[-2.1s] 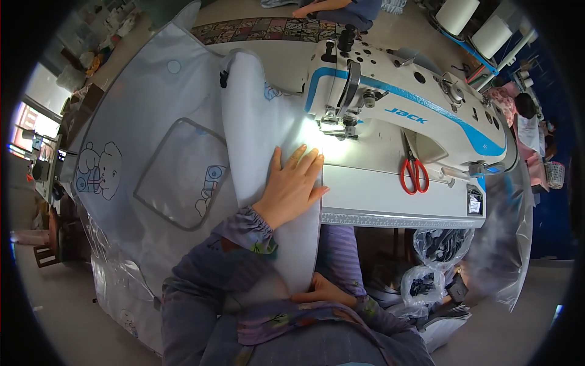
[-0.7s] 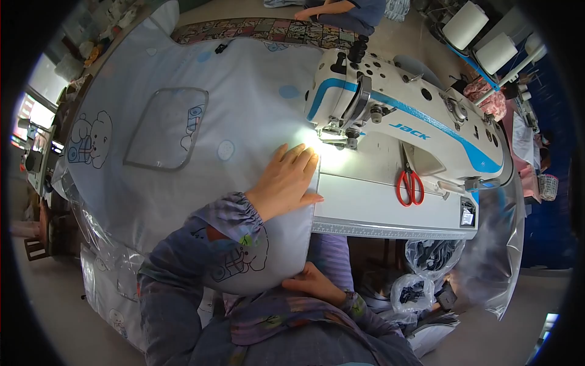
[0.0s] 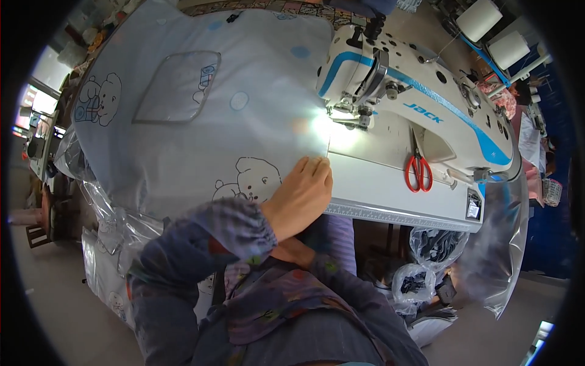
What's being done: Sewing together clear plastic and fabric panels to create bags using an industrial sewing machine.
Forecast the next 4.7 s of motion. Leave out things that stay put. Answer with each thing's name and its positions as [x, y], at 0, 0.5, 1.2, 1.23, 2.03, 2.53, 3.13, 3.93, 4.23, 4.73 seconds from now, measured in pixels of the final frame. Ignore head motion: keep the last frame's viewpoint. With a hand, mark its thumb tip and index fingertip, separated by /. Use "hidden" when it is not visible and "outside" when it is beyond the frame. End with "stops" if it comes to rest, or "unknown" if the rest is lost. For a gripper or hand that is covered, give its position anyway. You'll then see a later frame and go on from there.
gray puppy-print fabric and clear plastic bag: [206, 142] [208, 147] [214, 130] [214, 130] [209, 126] [210, 119] [210, 119] [205, 120] [195, 110] [190, 108]
left hand: [321, 187]/[324, 169] [324, 203]/[324, 168] [332, 183]/[331, 147] [330, 185]/[330, 150] [313, 195]/[319, 171] [313, 160]/[322, 145] [307, 146]/[322, 138] [320, 137]/[322, 130] [201, 169]/[213, 144] [109, 195]/[97, 188]
right hand: [260, 250]/[249, 240] [277, 288]/[270, 286] [277, 260]/[270, 258] [278, 257]/[271, 255] [281, 281]/[277, 279] [290, 234]/[284, 222] [333, 156]/[325, 140] [286, 245]/[280, 231] [258, 227]/[252, 211] [253, 254]/[244, 255]

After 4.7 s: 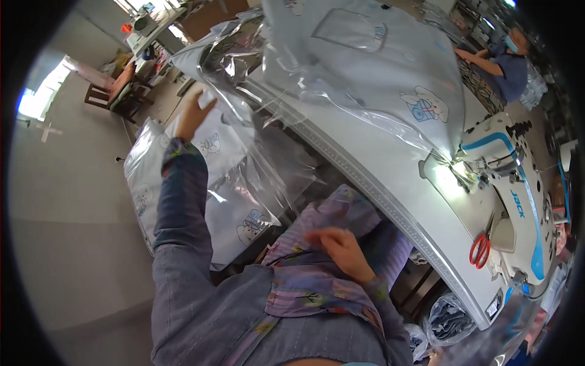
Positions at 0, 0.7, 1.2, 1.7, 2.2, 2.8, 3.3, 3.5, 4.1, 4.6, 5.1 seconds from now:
gray puppy-print fabric and clear plastic bag: [334, 82] [314, 81] [295, 96] [295, 98] [299, 99] [310, 95] [321, 91] [324, 88] [342, 84] [358, 86] [358, 80]
left hand: [213, 103]/[203, 91] [240, 117]/[241, 108] [145, 190]/[149, 182] [172, 191]/[167, 185] [168, 184]/[170, 179] [176, 175]/[181, 174] [194, 157]/[197, 156] [200, 149]/[203, 145] [217, 112]/[218, 121] [353, 252]/[367, 250] [370, 250]/[386, 244]
right hand: [327, 235]/[317, 232] [329, 272]/[320, 268] [319, 268]/[313, 265] [317, 275]/[315, 272] [320, 275]/[315, 270] [346, 254]/[342, 251] [352, 240]/[349, 232] [351, 237]/[347, 226] [345, 252]/[337, 249] [332, 267]/[329, 263] [338, 254]/[336, 246]

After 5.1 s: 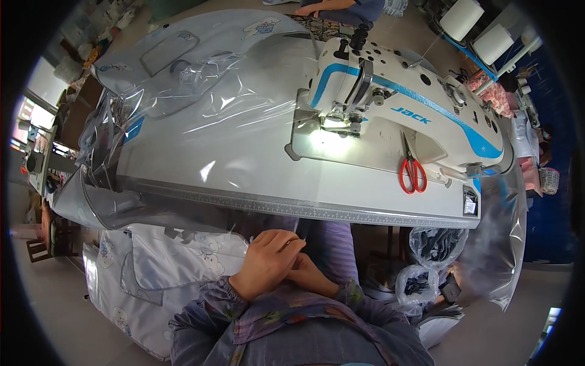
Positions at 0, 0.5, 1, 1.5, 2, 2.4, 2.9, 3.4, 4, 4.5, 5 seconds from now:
gray puppy-print fabric and clear plastic bag: [187, 119] [188, 114] [188, 115] [192, 127] [195, 125] [199, 115] [202, 113] [205, 108] [207, 103] [208, 103] [205, 107]
left hand: [293, 256]/[302, 242] [294, 233]/[302, 213] [296, 212]/[305, 190] [305, 201]/[310, 180] [306, 194]/[313, 172] [308, 167]/[316, 150] [312, 153]/[315, 138] [317, 144]/[315, 125] [321, 142]/[314, 121] [320, 146]/[313, 116] [310, 128]/[313, 115]
right hand: [277, 271]/[272, 265] [283, 246]/[277, 237] [276, 248]/[268, 242] [279, 250]/[271, 252] [274, 239]/[268, 245] [286, 211]/[278, 210] [327, 149]/[325, 136] [336, 147]/[333, 137] [364, 130]/[363, 127] [442, 151]/[434, 154] [500, 177]/[494, 175]

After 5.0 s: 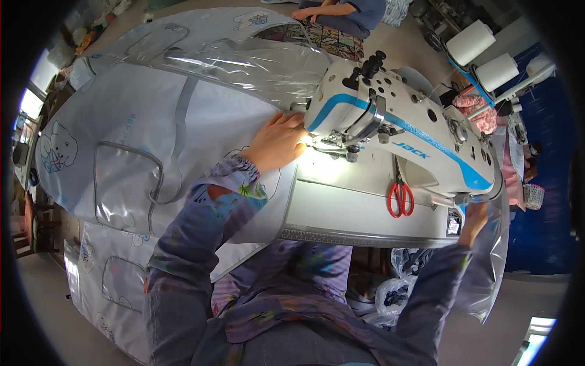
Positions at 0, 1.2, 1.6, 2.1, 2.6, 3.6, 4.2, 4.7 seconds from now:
gray puppy-print fabric and clear plastic bag: [192, 114] [184, 110] [177, 115] [176, 118] [221, 40] [213, 19] [228, 37] [228, 37]
red-handled scissors: [399, 190] [297, 159] [331, 215] [406, 199] stops
left hand: [301, 144]/[304, 130] [297, 133]/[297, 126] [257, 147]/[265, 124] [45, 164]/[35, 144] unknown
right hand: [485, 199]/[479, 196] [303, 146]/[291, 153] [329, 216]/[328, 199] [267, 255]/[251, 219] [194, 202]/[180, 187] [219, 138]/[213, 132] [229, 133]/[222, 128] [269, 175]/[264, 170]

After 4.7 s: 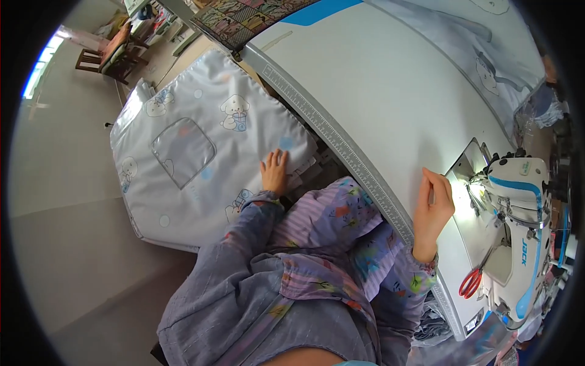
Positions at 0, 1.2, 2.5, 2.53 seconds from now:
gray puppy-print fabric panel with pocket: [194, 154] [359, 41] [407, 95] [406, 95]
left hand: [282, 173]/[284, 153] [511, 56]/[493, 57] [417, 117]/[417, 102] [415, 119]/[414, 103]
right hand: [428, 177]/[428, 169] [343, 218]/[341, 201] outside outside

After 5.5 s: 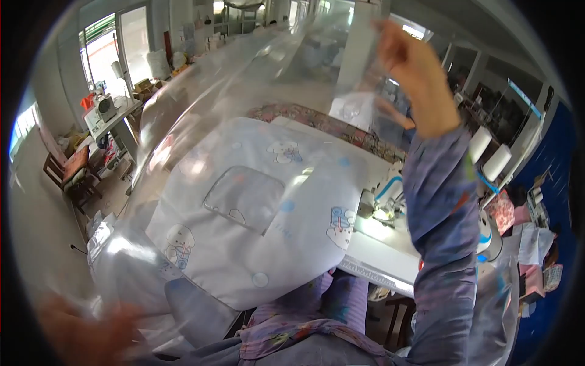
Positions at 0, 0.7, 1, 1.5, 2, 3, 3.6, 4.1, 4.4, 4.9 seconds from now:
gray puppy-print fabric panel with pocket: [251, 206] [260, 204] [265, 203] [266, 195] [262, 214] [269, 228] stops
clear plastic sheet: [233, 151] [258, 208] [266, 202] [270, 192] [267, 208] [269, 225] stops
right hand: [391, 30]/[386, 29] [320, 267]/[342, 246] [331, 276]/[343, 254] [345, 241]/[351, 226] [306, 300]/[302, 287] [372, 225]/[372, 230] [365, 233]/[371, 220] [375, 231]/[382, 225] [398, 223]/[401, 220] [349, 274]/[354, 257]

